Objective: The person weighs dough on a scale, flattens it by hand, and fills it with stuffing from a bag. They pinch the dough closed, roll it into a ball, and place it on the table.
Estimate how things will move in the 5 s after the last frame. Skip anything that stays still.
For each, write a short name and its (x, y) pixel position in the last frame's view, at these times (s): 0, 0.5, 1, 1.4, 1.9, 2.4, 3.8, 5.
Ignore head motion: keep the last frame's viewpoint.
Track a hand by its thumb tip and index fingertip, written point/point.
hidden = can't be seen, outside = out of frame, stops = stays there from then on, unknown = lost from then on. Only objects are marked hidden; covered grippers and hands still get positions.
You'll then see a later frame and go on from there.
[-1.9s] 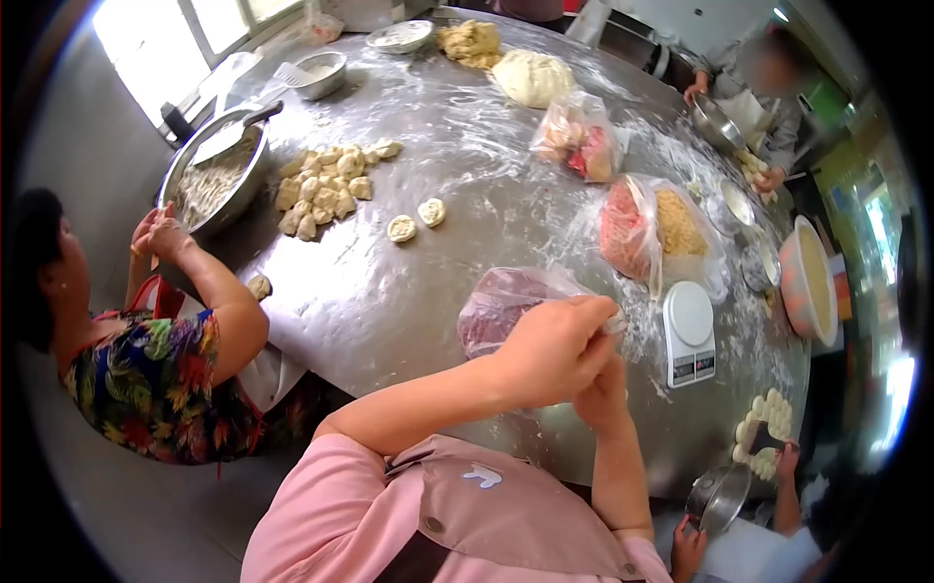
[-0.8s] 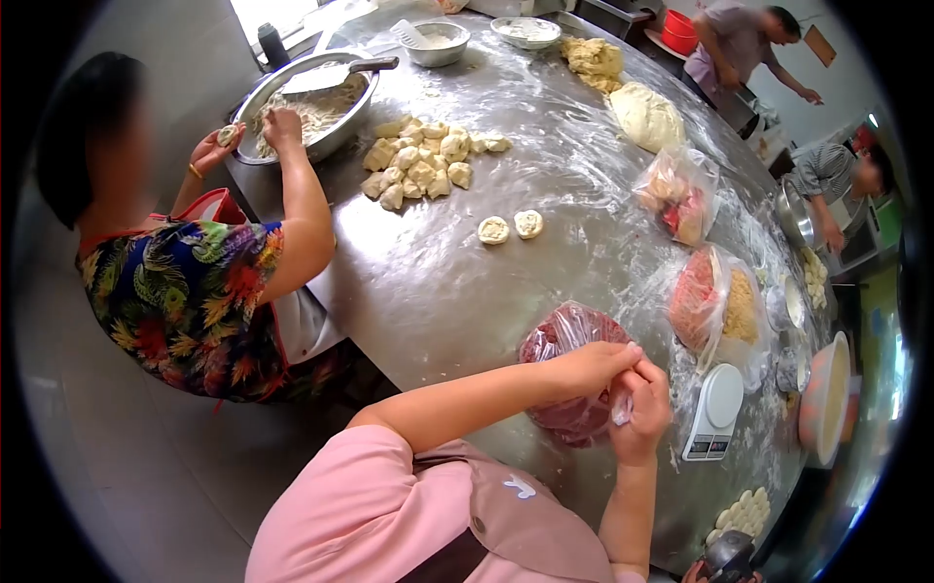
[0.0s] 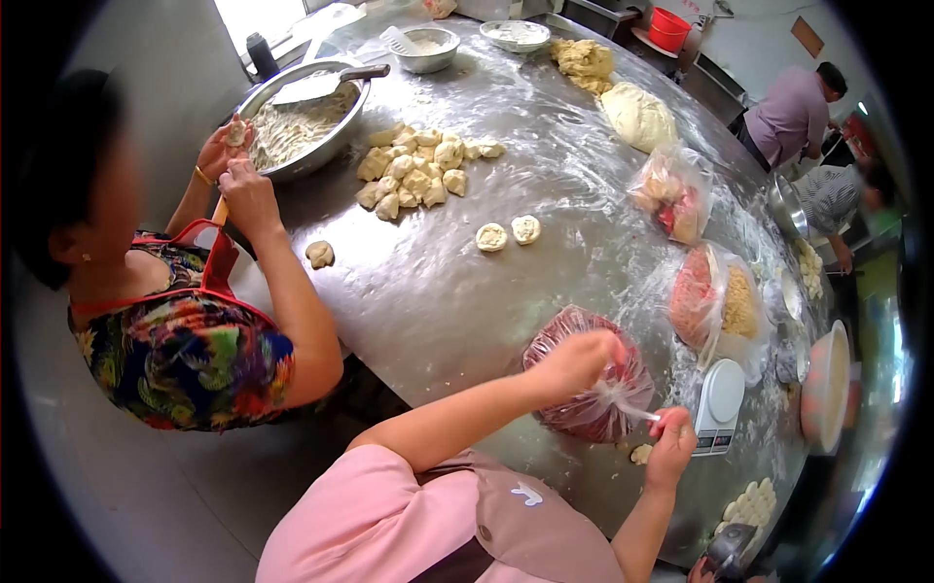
clear plastic bag of dark red paste: (587, 379) (573, 372) (569, 374) (566, 371) (573, 379) (575, 380) (589, 358) (599, 369)
left hand: (613, 343)/(615, 364) (607, 353)/(607, 376) (588, 396)/(581, 415) (598, 395)/(604, 393) (599, 387)/(601, 384) (584, 381)/(586, 375) (555, 349)/(531, 289) (567, 355)/(554, 308)
right hand: (677, 409)/(658, 425) (596, 402)/(602, 382) (605, 401)/(600, 400) (586, 414)/(593, 414) (606, 388)/(615, 391) (622, 400)/(609, 426) (596, 378)/(609, 370) (613, 369)/(622, 373)

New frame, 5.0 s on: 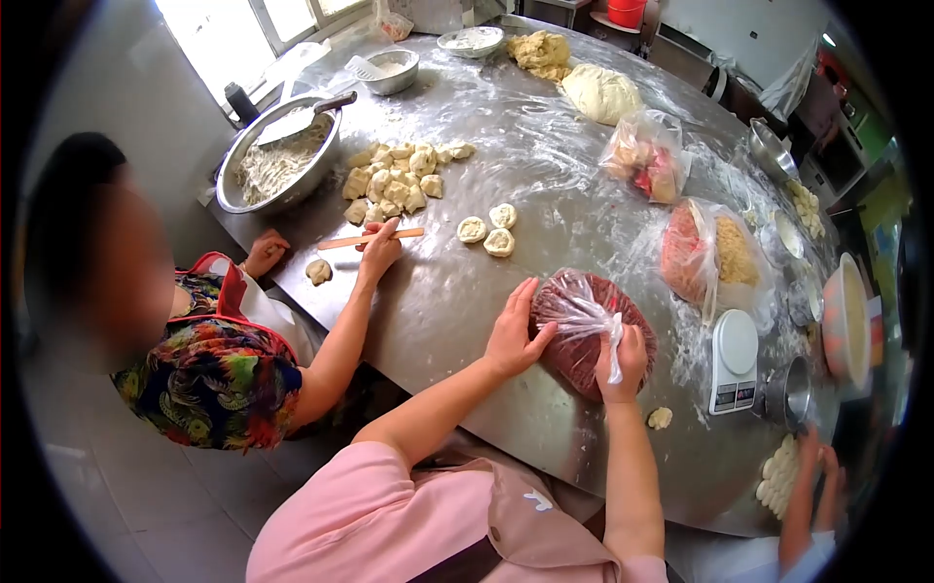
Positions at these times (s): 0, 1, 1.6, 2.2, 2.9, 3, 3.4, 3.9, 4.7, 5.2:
clear plastic bag of dark red paste: (590, 332) (645, 374) (728, 437) (689, 570) (643, 552) stops
left hand: (554, 323)/(534, 280) (596, 366)/(619, 362) (700, 412)/(703, 407) (745, 464)/(753, 437) (664, 503)/(719, 469) (665, 502)/(719, 469) (666, 503)/(719, 470) (661, 502)/(684, 482) (667, 503)/(713, 468) (664, 502)/(720, 470)
right hand: (605, 330)/(616, 333) (660, 368)/(663, 373) (742, 450)/(744, 451) (689, 574)/(693, 573) (640, 567)/(645, 565) (643, 565)/(648, 564) (651, 568)/(655, 566) (654, 560)/(659, 558) (666, 562)/(669, 559) (657, 560)/(660, 557)

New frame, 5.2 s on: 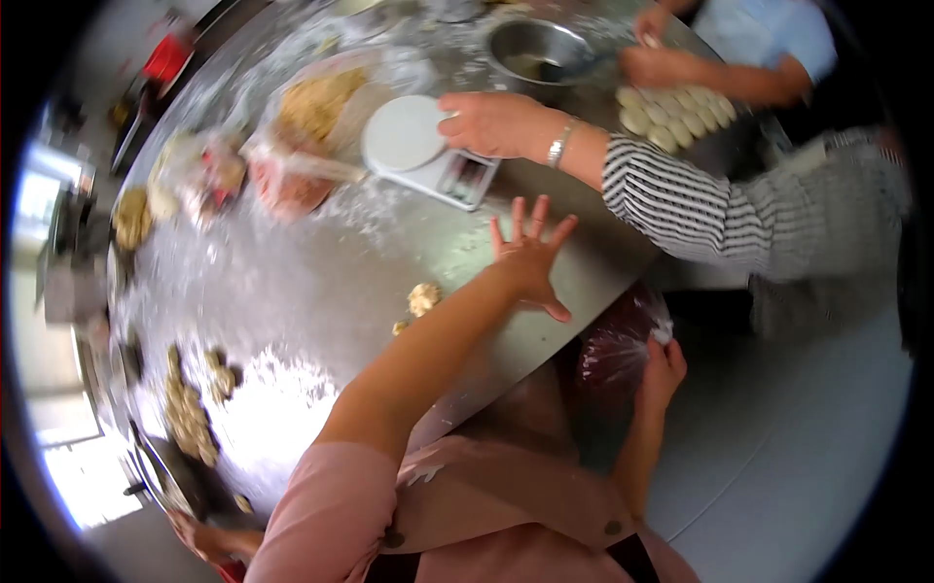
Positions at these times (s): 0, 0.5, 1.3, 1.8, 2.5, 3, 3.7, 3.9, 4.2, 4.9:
clear plastic bag of dark red paste: (619, 347) (640, 319) (587, 246) (553, 217) hidden hidden hidden hidden hidden hidden
left hand: (555, 322)/(569, 216) (564, 310)/(588, 203) (585, 292)/(625, 193) (594, 295)/(623, 195) (599, 288)/(622, 190) (591, 298)/(599, 206) (588, 287)/(605, 211) (597, 289)/(614, 207) (598, 297)/(618, 197) (569, 345)/(589, 287)
right hand: (652, 337)/(654, 329) (638, 308)/(643, 302) (573, 235)/(573, 233) (541, 208)/(541, 200) (402, 180)/(403, 176) (473, 227)/(470, 226) (482, 244)/(480, 247) (496, 253)/(492, 255) (580, 290)/(571, 291) (612, 345)/(612, 336)

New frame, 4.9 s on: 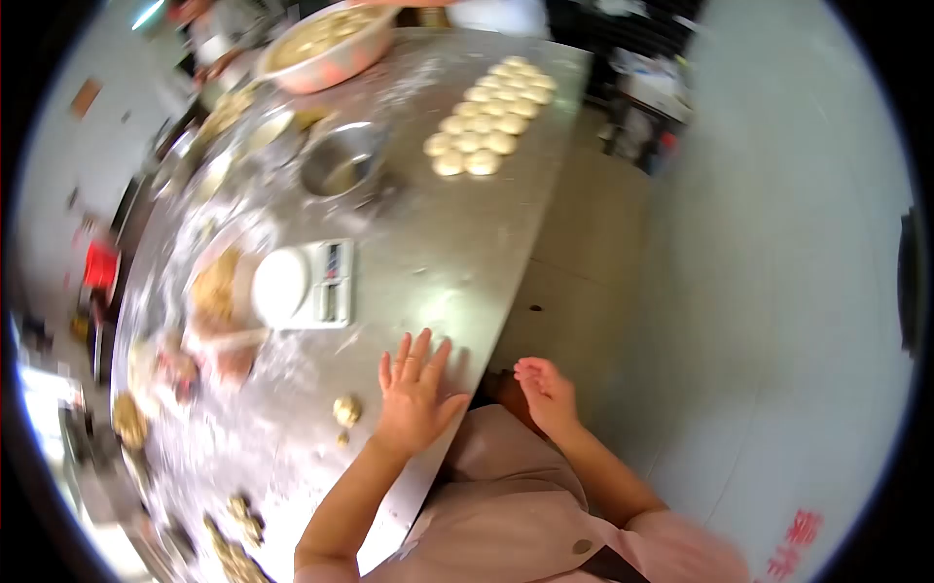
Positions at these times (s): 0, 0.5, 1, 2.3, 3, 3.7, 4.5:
clear plastic bag of orange-red crumbled filling: (225, 354) (225, 354) (225, 354) (225, 354) (225, 354) (199, 371) (280, 457)
left hand: (462, 398)/(444, 345) (336, 512)/(292, 504) (352, 542)/(300, 514) (343, 508)/(313, 490) (258, 546)/(251, 560) (272, 539)/(251, 535) (259, 470)/(213, 460)
right hand: (523, 372)/(521, 364) (396, 509)/(364, 467) (321, 433)/(312, 401) (316, 406)/(337, 402) (290, 394)/(284, 383) (187, 370)/(184, 356) (308, 432)/(295, 416)

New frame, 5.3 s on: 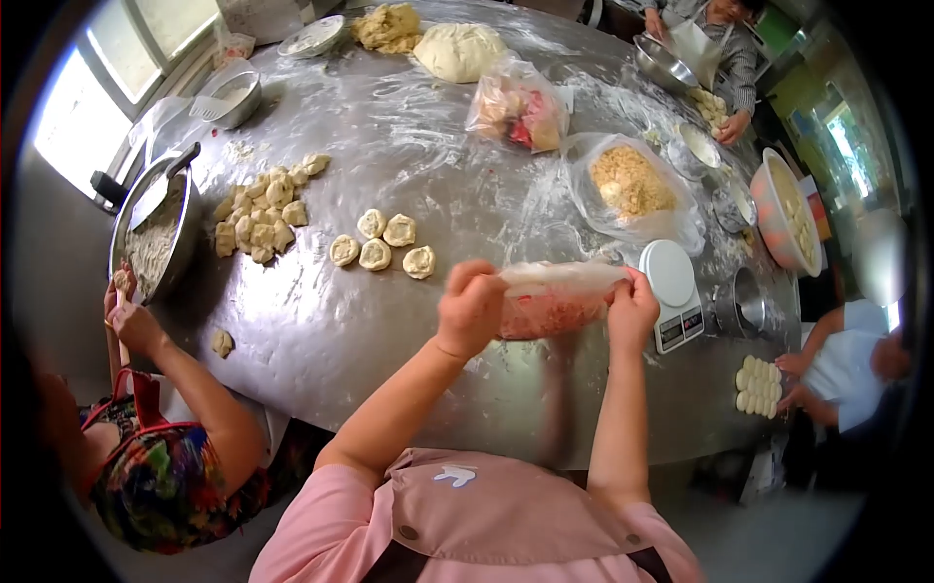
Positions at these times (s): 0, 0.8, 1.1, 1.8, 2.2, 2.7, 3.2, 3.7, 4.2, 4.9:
clear plastic bag of orange-red crumbled filling: (552, 303) (542, 303) (551, 304) (543, 312) (538, 325) (542, 317) (537, 317) (525, 344) (541, 300) (534, 297)
left hand: (499, 279)/(497, 279) (522, 309)/(510, 278) (538, 309)/(520, 279) (447, 303)/(456, 294) (464, 287)/(479, 289) (443, 274)/(461, 274) (519, 343)/(513, 324) (478, 373)/(480, 313) (511, 346)/(491, 283) (525, 367)/(496, 308)
right hand: (621, 280)/(618, 270) (544, 292)/(568, 275) (568, 303)/(578, 310) (618, 328)/(631, 321) (607, 319)/(603, 320) (654, 296)/(632, 291) (558, 336)/(564, 330) (568, 374)/(584, 328) (586, 304)/(603, 260) (565, 271)/(574, 246)

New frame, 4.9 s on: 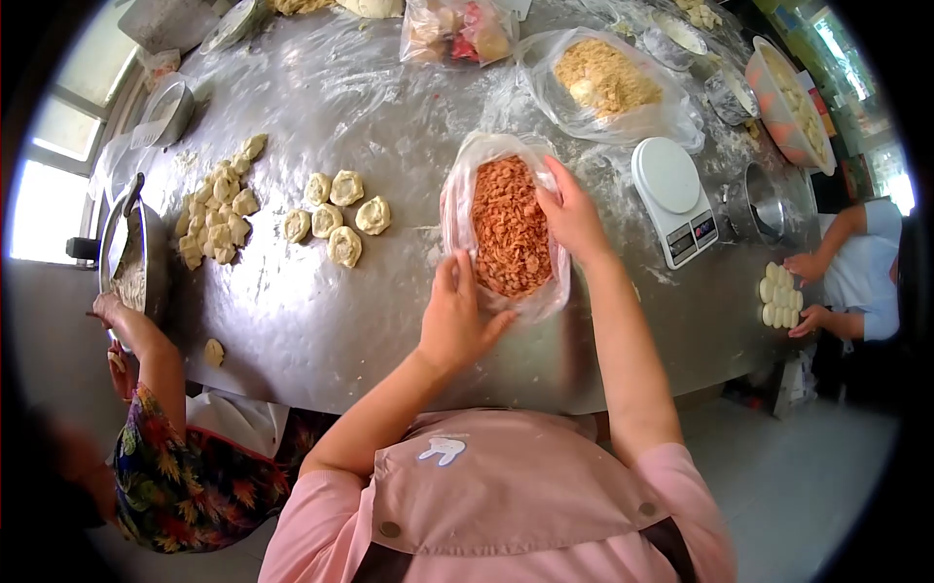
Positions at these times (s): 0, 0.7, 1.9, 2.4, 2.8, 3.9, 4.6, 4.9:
clear plastic bag of orange-red crumbled filling: (506, 227) (493, 241) (490, 241) (490, 241) (490, 241) (494, 257) stops
left hand: (509, 312)/(461, 250) (470, 316)/(449, 281) (492, 242)/(498, 256) (492, 309)/(492, 290) (503, 326)/(503, 310) (487, 311)/(482, 303) (479, 279)/(471, 270) (473, 274)/(465, 249)
right hand: (539, 190)/(546, 159) (538, 270)/(544, 256) (502, 251)/(505, 241) (527, 287)/(533, 269) (529, 328)/(536, 307) (508, 350)/(509, 334) (533, 291)/(536, 294) (504, 264)/(513, 281)

